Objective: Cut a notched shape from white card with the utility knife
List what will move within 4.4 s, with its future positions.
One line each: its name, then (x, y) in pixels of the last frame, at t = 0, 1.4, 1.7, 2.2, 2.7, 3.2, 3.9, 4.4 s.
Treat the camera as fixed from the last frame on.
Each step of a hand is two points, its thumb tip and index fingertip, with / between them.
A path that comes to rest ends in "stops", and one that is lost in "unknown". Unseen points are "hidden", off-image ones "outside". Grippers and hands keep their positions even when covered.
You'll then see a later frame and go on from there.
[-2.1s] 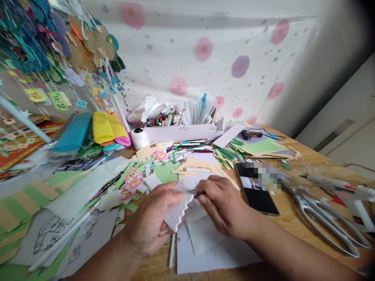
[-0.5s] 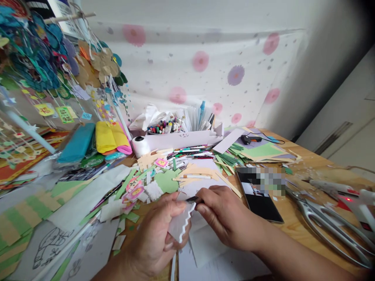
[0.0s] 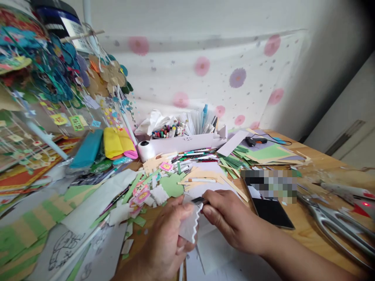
small notched white card: (191, 222) (186, 199) (185, 199) (187, 205) (188, 200) (182, 200) (185, 208) (189, 211)
black utility knife: (200, 201) (206, 202) (206, 203) (206, 210) (208, 206) (202, 210) (203, 219) (203, 225)
left hand: (193, 204)/(185, 221) (192, 197)/(191, 204) (192, 197)/(189, 205) (194, 203)/(191, 217) (196, 203)/(198, 225) (186, 206)/(177, 230) (185, 214)/(181, 226) (187, 216)/(186, 225)
right hand: (200, 211)/(207, 220) (207, 209)/(202, 212) (206, 209)/(201, 211) (204, 215)/(197, 218) (204, 207)/(198, 209) (203, 219)/(198, 223) (200, 229)/(196, 234) (201, 232)/(201, 240)

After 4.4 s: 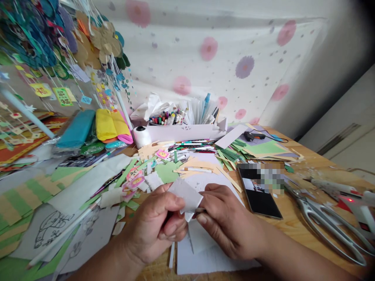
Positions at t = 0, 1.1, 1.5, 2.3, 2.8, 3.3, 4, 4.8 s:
small notched white card: (186, 197) (185, 191) (183, 191) (185, 192) (185, 183) (190, 183) (179, 185) (182, 190)
black utility knife: (200, 211) (201, 201) (205, 200) (209, 198) (213, 183) (219, 192) (202, 191) (202, 197)
left hand: (183, 202)/(182, 210) (191, 195)/(177, 225) (186, 194)/(174, 228) (188, 198)/(180, 221) (183, 177)/(188, 204) (197, 190)/(198, 196) (190, 186)/(189, 212) (194, 197)/(192, 218)
right hand: (197, 217)/(197, 225) (200, 207)/(197, 215) (204, 209)/(199, 215) (205, 210)/(201, 216) (207, 185)/(200, 189) (204, 178)/(208, 189) (202, 194)/(196, 196) (200, 196)/(194, 199)

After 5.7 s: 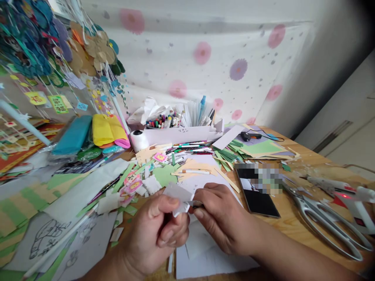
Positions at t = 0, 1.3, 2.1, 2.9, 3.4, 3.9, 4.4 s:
black utility knife: (196, 204) (200, 194) (197, 195) (202, 194) (199, 203) (199, 196) (210, 190)
left hand: (178, 200)/(175, 225) (186, 196)/(183, 224) (188, 199)/(186, 219) (180, 199)/(171, 225) (183, 207)/(175, 230) (182, 199)/(176, 215) (189, 199)/(180, 211)
right hand: (194, 214)/(196, 223) (198, 198)/(195, 202) (197, 199)/(196, 206) (201, 201)/(195, 204) (196, 209)/(193, 213) (195, 207)/(202, 218) (196, 197)/(197, 200)

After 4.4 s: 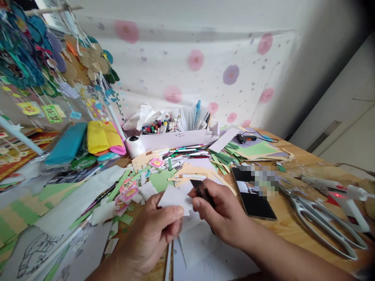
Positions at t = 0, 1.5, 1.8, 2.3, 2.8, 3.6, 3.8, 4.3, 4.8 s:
small notched white card: (176, 200) (175, 194) (177, 196) (178, 196) (178, 191) (169, 185) (175, 191) (180, 196) (180, 194)
black utility knife: (204, 196) (196, 206) (196, 208) (195, 208) (195, 204) (199, 200) (192, 199) (190, 208) (193, 205)
left hand: (185, 206)/(175, 218) (180, 195)/(168, 216) (184, 197)/(173, 222) (185, 197)/(174, 219) (185, 199)/(180, 226) (174, 189)/(169, 211) (176, 195)/(168, 217) (178, 200)/(169, 214) (181, 203)/(173, 225)
right hand: (191, 203)/(193, 206) (195, 209)/(189, 211) (193, 210)/(187, 211) (194, 209)/(188, 212) (193, 203)/(186, 205) (198, 206)/(192, 207) (191, 210)/(195, 219) (187, 216)/(185, 221) (190, 215)/(192, 222)

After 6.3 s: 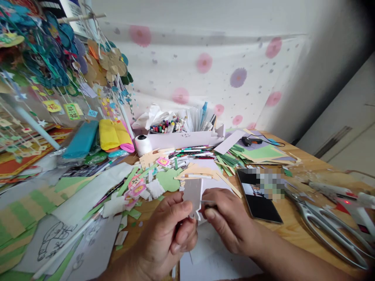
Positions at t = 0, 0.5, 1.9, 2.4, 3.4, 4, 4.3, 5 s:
small notched white card: (193, 196) (190, 189) (191, 194) (189, 193) (187, 188) (192, 191) stops
black utility knife: (209, 204) (205, 199) (204, 205) (201, 206) (202, 198) (201, 199) (204, 200) (202, 197)
left hand: (194, 200)/(191, 218) (196, 197)/(187, 217) (196, 200)/(190, 222) (191, 199)/(179, 231) (188, 193)/(178, 218) (192, 196)/(184, 211) (195, 199)/(187, 216) (196, 195)/(192, 211)
right hand: (206, 214)/(201, 219) (204, 205)/(198, 205) (201, 206)/(196, 213) (199, 204)/(193, 211) (200, 207)/(194, 208) (198, 207)/(197, 213) (200, 208)/(199, 215) (198, 206)/(205, 214)

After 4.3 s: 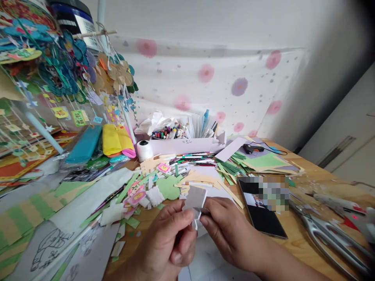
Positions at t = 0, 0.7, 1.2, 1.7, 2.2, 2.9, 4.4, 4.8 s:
small notched white card: (195, 202) (193, 200) (191, 204) (190, 199) (192, 199) (186, 199) (189, 205) (190, 207)
black utility knife: (204, 211) (203, 207) (200, 205) (213, 205) (220, 210) (204, 204) (201, 212) (202, 215)
left hand: (196, 210)/(188, 227) (197, 206)/(192, 222) (195, 207)/(189, 226) (191, 208)/(190, 224) (193, 206)/(189, 220) (193, 204)/(186, 227) (194, 210)/(190, 234) (195, 212)/(192, 237)
right hand: (200, 219)/(199, 227) (199, 217)/(206, 226) (197, 217)/(208, 227) (200, 212)/(204, 215) (204, 204)/(206, 207) (204, 210)/(197, 211) (202, 215)/(195, 218) (202, 216)/(198, 225)

